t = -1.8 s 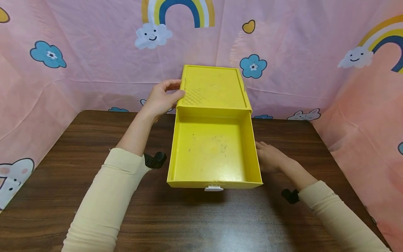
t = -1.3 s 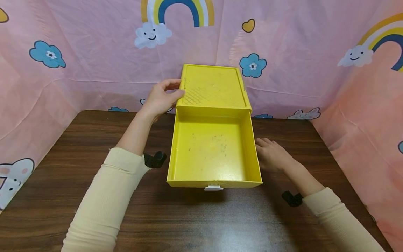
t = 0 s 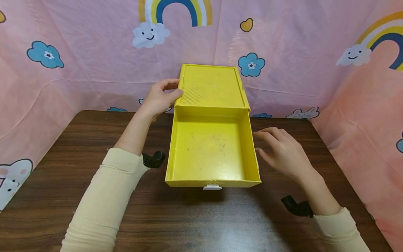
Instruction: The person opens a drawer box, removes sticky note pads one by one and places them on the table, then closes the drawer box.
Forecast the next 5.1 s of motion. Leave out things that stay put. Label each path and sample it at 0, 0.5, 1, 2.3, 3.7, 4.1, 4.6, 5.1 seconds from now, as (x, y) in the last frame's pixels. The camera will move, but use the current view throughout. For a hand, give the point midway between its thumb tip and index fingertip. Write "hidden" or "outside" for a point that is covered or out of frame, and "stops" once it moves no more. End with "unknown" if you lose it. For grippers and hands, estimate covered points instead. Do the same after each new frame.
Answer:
right hand: (250, 142) (251, 141) (247, 147) (215, 187) (202, 190) stops

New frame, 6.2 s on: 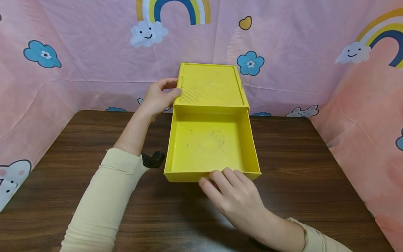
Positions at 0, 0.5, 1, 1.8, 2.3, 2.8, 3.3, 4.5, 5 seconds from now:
yellow plastic drawer with white handle: (212, 145) (212, 142) (212, 139) (211, 133) (212, 130) (211, 127) (211, 123) (211, 118) (211, 116)
right hand: (202, 177) (202, 171) (202, 163) (200, 149) (201, 141) (202, 134) (201, 128) (200, 117) (200, 115)

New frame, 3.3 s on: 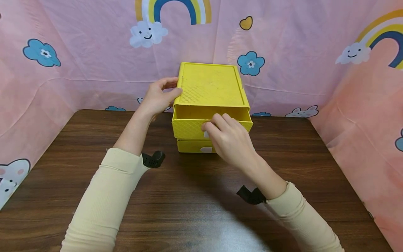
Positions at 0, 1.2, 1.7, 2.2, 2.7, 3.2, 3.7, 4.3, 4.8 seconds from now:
right hand: (201, 127) (200, 117) (200, 114) (200, 113) (200, 114) (201, 120) (208, 124) (208, 133) (206, 135)

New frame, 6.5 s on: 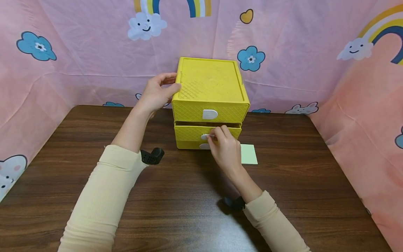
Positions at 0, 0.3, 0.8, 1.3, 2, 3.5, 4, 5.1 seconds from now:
yellow plastic drawer with white handle: (208, 133) (208, 135) (208, 137) (207, 139) (207, 143) (207, 150) (207, 153) (207, 157)
right hand: (203, 135) (204, 139) (203, 145) (203, 151) (203, 158) (207, 174) (206, 182) (205, 189)

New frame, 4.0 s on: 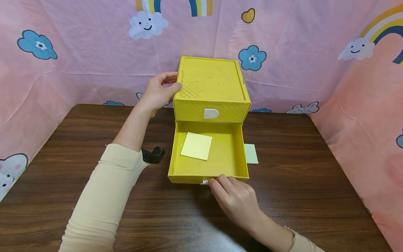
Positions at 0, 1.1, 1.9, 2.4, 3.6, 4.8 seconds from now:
right hand: (207, 181) (206, 189) (207, 191) (207, 191) (209, 194) (208, 182)

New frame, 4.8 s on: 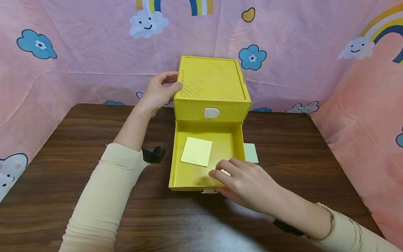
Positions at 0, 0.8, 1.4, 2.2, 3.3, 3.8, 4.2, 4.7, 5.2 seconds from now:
right hand: (209, 182) (201, 165) (194, 154) (192, 148) (192, 153) (192, 153) (191, 153) (192, 153) (195, 154)

